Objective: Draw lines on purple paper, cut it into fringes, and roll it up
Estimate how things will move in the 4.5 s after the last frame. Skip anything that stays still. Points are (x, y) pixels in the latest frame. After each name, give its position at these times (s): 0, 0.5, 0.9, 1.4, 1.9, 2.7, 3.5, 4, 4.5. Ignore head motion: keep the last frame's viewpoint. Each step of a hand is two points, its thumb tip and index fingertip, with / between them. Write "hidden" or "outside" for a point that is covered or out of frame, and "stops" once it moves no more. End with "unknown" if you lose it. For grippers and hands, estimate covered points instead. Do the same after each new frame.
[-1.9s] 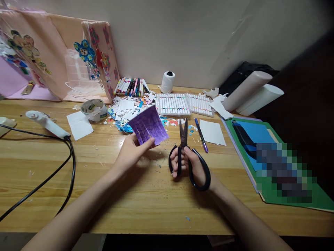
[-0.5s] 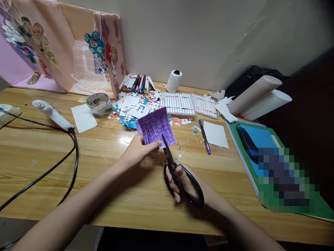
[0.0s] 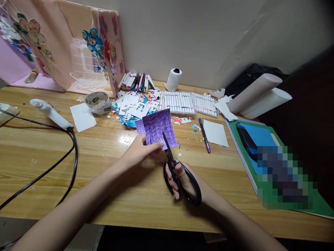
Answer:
black-handled scissors: (172, 163) (173, 162) (171, 166) (170, 165) (172, 164) (174, 163) (197, 142) (198, 141) (183, 152)
purple paper with fringe strips: (159, 129) (159, 131) (157, 136) (158, 139) (161, 143) (163, 146) (168, 146) (168, 145) (152, 125)
left hand: (166, 144)/(159, 147) (162, 135)/(157, 139) (161, 136)/(155, 138) (163, 139)/(156, 141) (165, 143)/(159, 145) (169, 148)/(162, 150) (170, 149)/(167, 147) (175, 157)/(166, 162) (161, 135)/(155, 137)
right hand: (177, 165)/(168, 178) (172, 164)/(172, 179) (177, 166)/(168, 183) (177, 166)/(166, 181) (179, 165)/(166, 179) (173, 162)/(168, 178) (178, 147)/(182, 150) (177, 149)/(185, 150) (186, 147)/(172, 165)

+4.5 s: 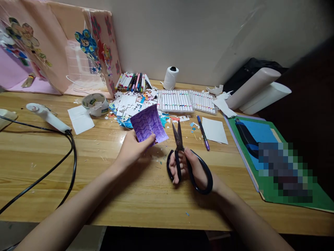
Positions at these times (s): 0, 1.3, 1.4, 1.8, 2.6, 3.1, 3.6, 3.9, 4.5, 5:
black-handled scissors: (181, 151) (170, 164) (169, 163) (169, 164) (169, 164) (170, 164) (171, 164) (171, 162) (173, 161) (183, 150)
purple paper with fringe strips: (149, 125) (150, 127) (152, 130) (151, 129) (153, 134) (154, 139) (156, 144) (157, 146) (159, 148) (149, 133)
left hand: (158, 135)/(153, 137) (160, 138)/(154, 140) (161, 141)/(156, 142) (160, 140)/(154, 141) (160, 134)/(156, 137) (162, 139)/(154, 143) (165, 143)/(157, 144) (165, 145)/(159, 145) (168, 148)/(163, 149) (157, 132)/(153, 133)
right hand: (183, 146)/(170, 164) (178, 164)/(170, 183) (180, 163)/(170, 183) (175, 167)/(168, 181) (171, 168)/(169, 182) (176, 170)/(167, 182) (176, 168)/(166, 180) (177, 169)/(167, 178) (176, 165)/(168, 177) (183, 147)/(175, 164)

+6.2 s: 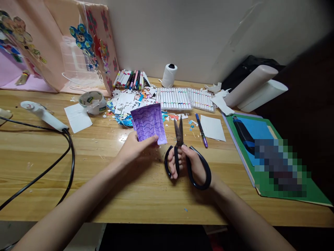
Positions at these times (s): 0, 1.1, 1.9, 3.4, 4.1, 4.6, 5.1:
black-handled scissors: (180, 146) (166, 161) (168, 158) (167, 160) (169, 160) stops
purple paper with fringe strips: (149, 124) (145, 123) (150, 128) (149, 140) (151, 143) (151, 151) (152, 154)
right hand: (178, 145)/(168, 160) (166, 163)/(163, 178) (170, 158)/(163, 175) (170, 161)/(163, 178) (169, 159)/(164, 175) (174, 163)/(163, 182) (173, 165)/(163, 181)

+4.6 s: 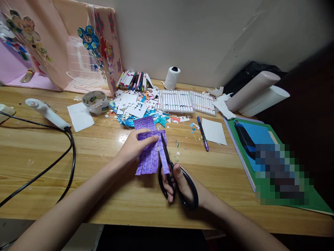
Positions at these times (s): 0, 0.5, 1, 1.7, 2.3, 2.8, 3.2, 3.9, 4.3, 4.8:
black-handled scissors: (170, 165) (172, 164) (174, 161) (170, 162) (174, 163) (171, 163) (170, 168) (172, 162) (168, 150) (164, 157)
purple paper with fringe strips: (152, 152) (154, 155) (158, 151) (157, 152) (161, 158) (153, 143) (154, 147) (161, 152) (156, 142) (147, 138)
left hand: (160, 137)/(154, 139) (163, 139)/(156, 143) (164, 137)/(159, 142) (163, 136)/(159, 140) (168, 140)/(163, 147) (154, 129)/(152, 136) (155, 131)/(150, 142) (165, 137)/(162, 147) (153, 128)/(151, 138) (146, 123)/(144, 129)
right hand: (176, 165)/(164, 184) (175, 167)/(164, 183) (177, 162)/(171, 185) (181, 166)/(165, 181) (175, 165)/(166, 178) (186, 172)/(171, 184) (178, 173)/(168, 185) (173, 164)/(165, 179) (165, 152)/(164, 165) (175, 159)/(162, 176)

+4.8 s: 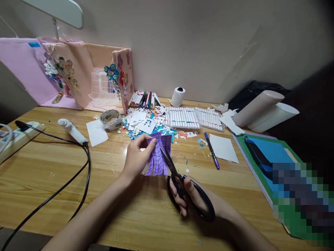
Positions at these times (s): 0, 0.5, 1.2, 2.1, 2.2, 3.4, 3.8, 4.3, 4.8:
black-handled scissors: (175, 175) (175, 174) (179, 175) (176, 173) (177, 174) (177, 176) (180, 175) (176, 176) (207, 147)
purple paper with fringe strips: (158, 154) (168, 158) (170, 165) (169, 159) (171, 162) (165, 154) (174, 160) (172, 154) (175, 156)
left hand: (157, 140)/(154, 146) (165, 147)/(162, 153) (171, 151)/(166, 157) (168, 147)/(162, 152) (170, 150)/(164, 155) (162, 143)/(159, 145) (172, 152)/(169, 155) (164, 144)/(160, 147) (167, 144)/(160, 148)
right hand: (187, 178)/(174, 195) (182, 181)/(173, 192) (181, 181)/(175, 193) (186, 179)/(173, 194) (187, 179)/(174, 192) (188, 181)/(174, 197) (182, 178)/(172, 189) (185, 183)/(175, 197) (188, 152)/(189, 152)

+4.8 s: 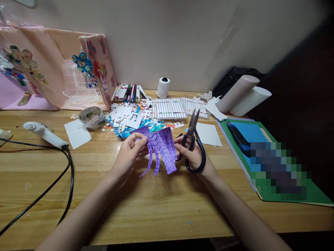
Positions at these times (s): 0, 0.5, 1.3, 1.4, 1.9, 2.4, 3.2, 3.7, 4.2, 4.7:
black-handled scissors: (190, 136) (186, 143) (180, 146) (179, 146) (196, 132) (200, 129) (273, 115) (204, 126) (207, 124) hidden
purple paper with fringe strips: (161, 148) (158, 154) (153, 155) (151, 155) (156, 161) (166, 159) (148, 149) (153, 157) stops
left hand: (151, 137)/(145, 142) (165, 150)/(161, 159) (162, 148)/(160, 151) (161, 146)/(158, 148) (159, 152)/(158, 149) (178, 151)/(179, 137) (175, 158)/(178, 153) (187, 140)/(183, 140) (131, 90)/(130, 95) (122, 97)/(121, 103)
right hand: (173, 143)/(175, 142) (167, 152)/(174, 156) (164, 155)/(169, 159) (164, 158)/(168, 158) (185, 132)/(181, 138) (187, 132)/(181, 139) (264, 112)/(255, 117) (204, 122)/(182, 130) (210, 118)/(190, 130) unknown

